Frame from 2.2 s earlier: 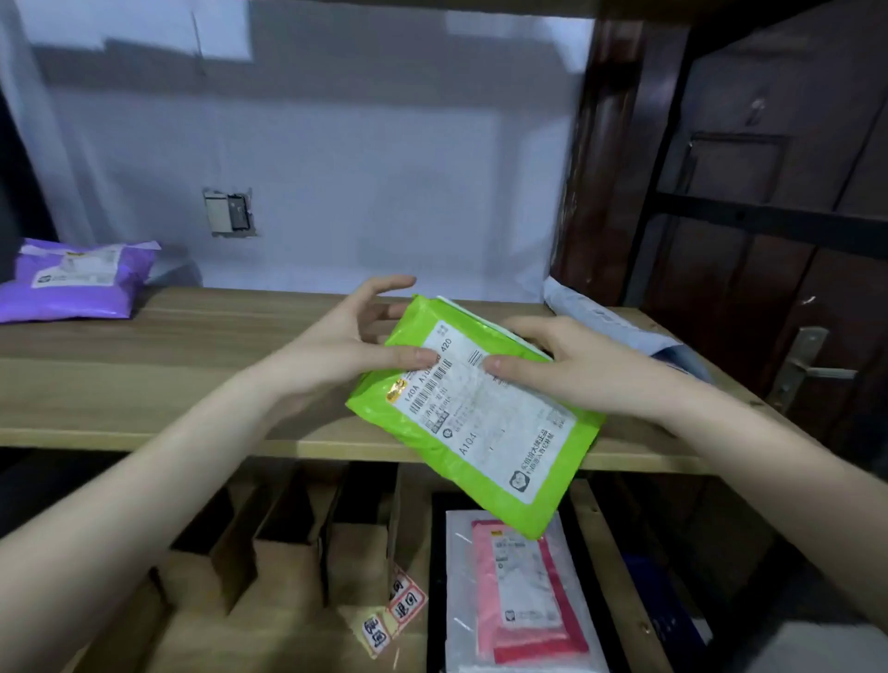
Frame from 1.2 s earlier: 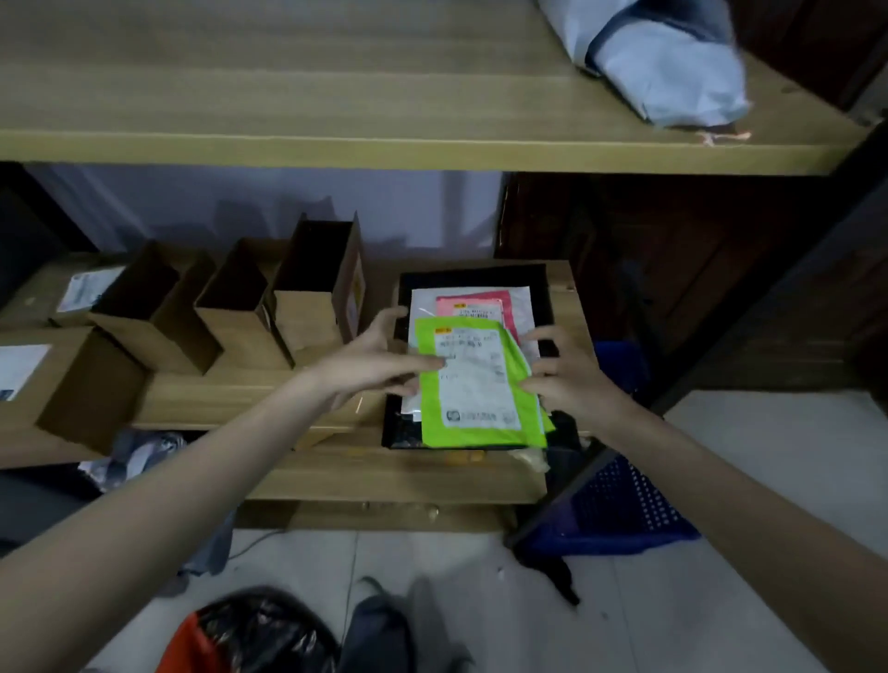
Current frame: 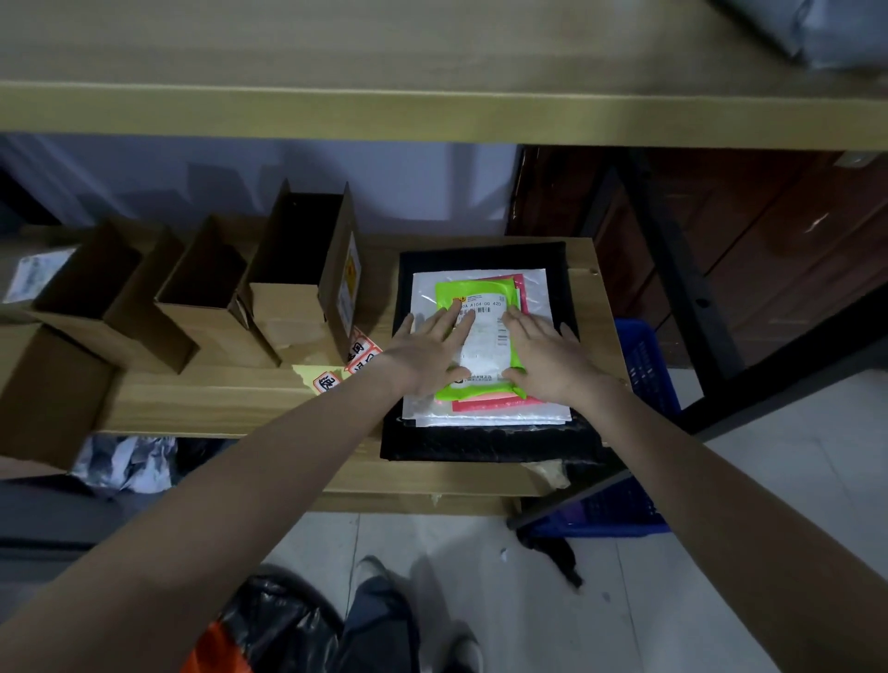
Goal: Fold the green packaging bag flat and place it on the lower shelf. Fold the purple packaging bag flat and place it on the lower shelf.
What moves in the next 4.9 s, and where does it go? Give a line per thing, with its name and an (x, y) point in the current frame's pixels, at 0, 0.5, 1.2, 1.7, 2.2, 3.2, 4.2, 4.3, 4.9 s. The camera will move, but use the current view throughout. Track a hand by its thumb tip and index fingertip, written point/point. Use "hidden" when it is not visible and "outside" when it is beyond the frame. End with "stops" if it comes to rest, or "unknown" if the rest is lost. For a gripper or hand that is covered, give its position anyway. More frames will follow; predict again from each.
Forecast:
purple packaging bag: outside outside outside outside outside outside (415, 4) (412, 19) (413, 64)
left hand: (469, 367)/(472, 307) (436, 385)/(459, 281) unknown
right hand: (501, 368)/(504, 307) (517, 360)/(503, 271) unknown

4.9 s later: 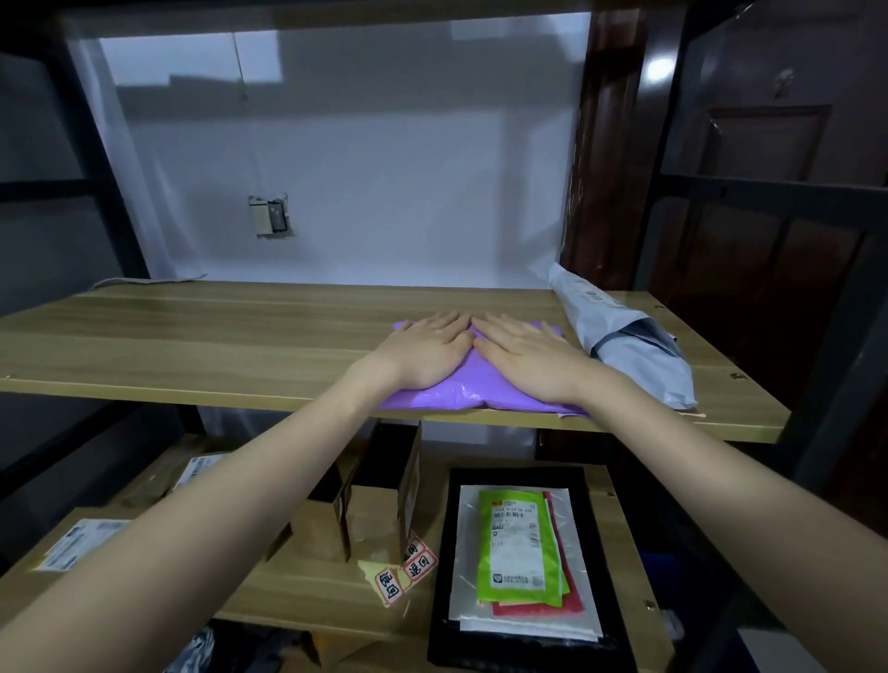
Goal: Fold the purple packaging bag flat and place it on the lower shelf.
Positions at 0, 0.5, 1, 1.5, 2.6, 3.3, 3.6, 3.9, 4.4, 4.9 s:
purple packaging bag: (475, 372) (475, 372) (475, 372) (475, 374) (474, 374) (475, 373) (474, 374) (475, 369) (461, 355) (467, 354)
left hand: (467, 330)/(468, 310) (467, 333)/(467, 311) (467, 336)/(467, 316) (469, 340)/(467, 319) (469, 345)/(461, 317) (465, 346)/(461, 324) (465, 345)/(462, 324) (471, 331)/(467, 319) (438, 325)/(433, 308) (444, 343)/(431, 320)
right hand: (477, 338)/(473, 315) (481, 345)/(474, 320) (480, 350)/(475, 326) (480, 354)/(473, 331) (479, 359)/(473, 335) (472, 363)/(467, 336) (471, 362)/(467, 336) (468, 358)/(463, 339) (447, 347)/(456, 319) (440, 363)/(449, 335)

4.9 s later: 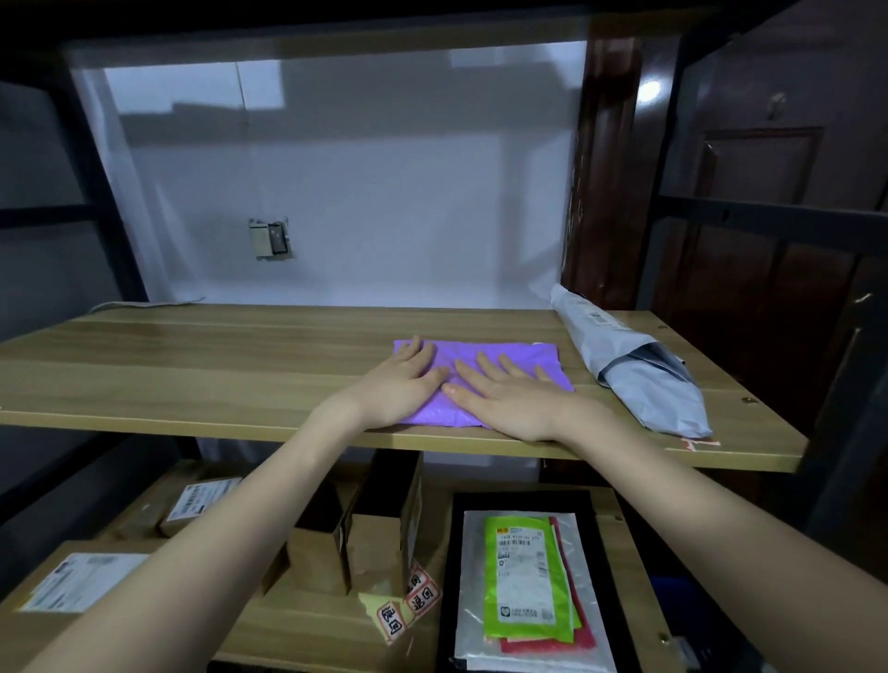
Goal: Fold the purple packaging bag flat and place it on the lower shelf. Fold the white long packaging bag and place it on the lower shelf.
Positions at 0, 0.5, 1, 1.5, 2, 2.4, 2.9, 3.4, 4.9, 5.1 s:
purple packaging bag: (472, 380) (460, 383) (491, 383) (467, 402) (503, 589) (529, 554) (519, 558) (516, 573) (535, 584) (535, 584)
left hand: (447, 368)/(434, 344) (459, 367)/(446, 331) (421, 371)/(426, 355) (383, 373)/(409, 386) (449, 577)/(455, 612) (504, 566)/(473, 517) (514, 545)/(500, 502) (515, 556)/(507, 527) (552, 378)/(555, 342) (550, 368)/(548, 342)
right hand: (445, 390)/(452, 359) (477, 362)/(479, 347) (560, 360)/(552, 335) (545, 397)/(569, 353) (565, 590)/(548, 547) (557, 566)/(579, 516) (524, 554)/(534, 510) (516, 566)/(520, 528) (626, 349)/(598, 329) (633, 329)/(616, 296)

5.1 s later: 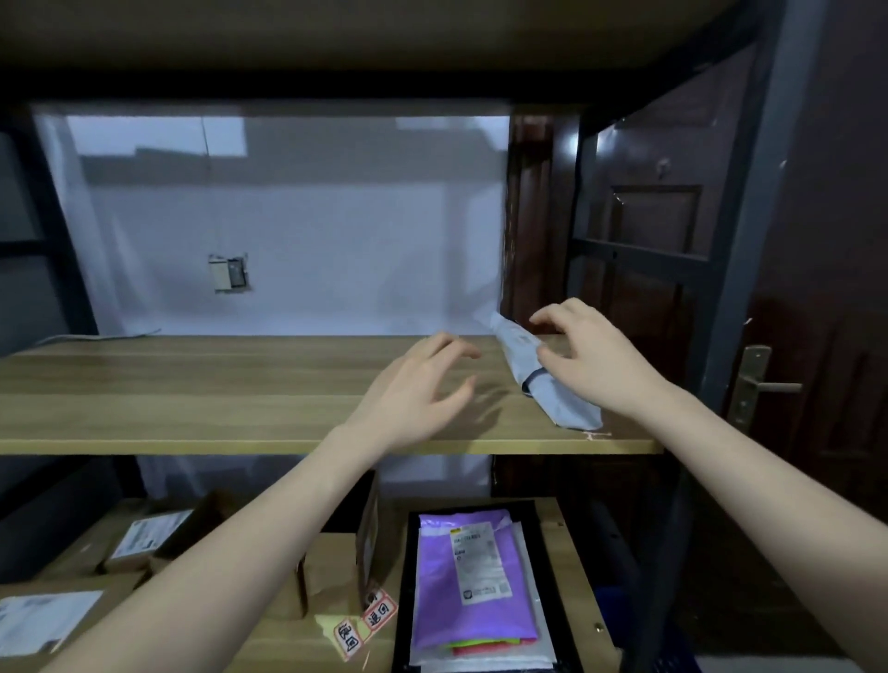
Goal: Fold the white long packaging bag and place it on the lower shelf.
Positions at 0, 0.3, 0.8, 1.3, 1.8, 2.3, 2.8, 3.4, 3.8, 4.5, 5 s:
purple packaging bag: (472, 577) (472, 577) (472, 577) (472, 577) (472, 577) (472, 577) (472, 577) (472, 577) (472, 577) (472, 577) (462, 559)
long white packaging bag: (541, 377) (540, 373) (487, 384) (488, 392) (485, 393) (488, 397) (467, 507) outside (540, 657) (526, 580) (531, 591)
stack of black, white and pink mailers: (483, 656) (483, 656) (483, 656) (483, 656) (483, 656) (483, 656) (483, 656) (483, 656) (483, 656) (483, 656) (466, 667)
left hand: (475, 378)/(477, 359) (467, 376)/(472, 357) (440, 348)/(458, 320) (461, 371)/(462, 357) (462, 377)/(462, 359) (487, 408)/(473, 365) (402, 471)/(442, 443) outside (497, 626)/(518, 619) (439, 565)/(415, 545) (449, 573)/(412, 587)
right hand: (540, 346)/(529, 320) (518, 371)/(538, 348) (532, 397)/(488, 369) (485, 374)/(486, 387) (483, 393)/(484, 363) (483, 397)/(480, 373) (450, 456)/(458, 452) (509, 651)/(503, 645) (507, 661)/(506, 604) (517, 542)/(529, 541) (504, 560)/(548, 574)

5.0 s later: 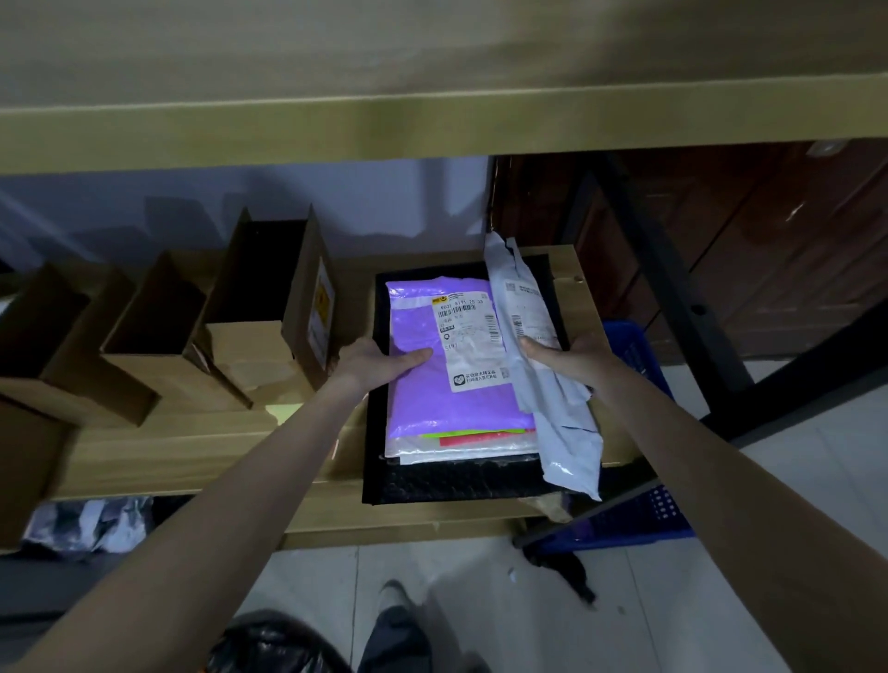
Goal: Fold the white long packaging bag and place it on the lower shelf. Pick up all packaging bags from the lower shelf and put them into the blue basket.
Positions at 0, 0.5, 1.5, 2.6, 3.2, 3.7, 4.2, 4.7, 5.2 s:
green packaging bag: (458, 433) (440, 454) (442, 562) hidden hidden outside outside hidden hidden
purple packaging bag: (452, 357) (455, 377) (468, 672) hidden hidden outside outside (757, 348) (636, 430)
long white packaging bag: (538, 364) (543, 374) (587, 405) hidden hidden outside outside (742, 361) (652, 438)
stack of black, white and pink mailers: (458, 455) (451, 476) (463, 610) hidden hidden outside outside (730, 434) (628, 489)
left hand: (433, 351)/(388, 363) (431, 351)/(375, 333) (406, 376)/(320, 348) unknown
right hand: (509, 337)/(559, 340) (499, 368)/(564, 324) (517, 393)/(602, 328) unknown

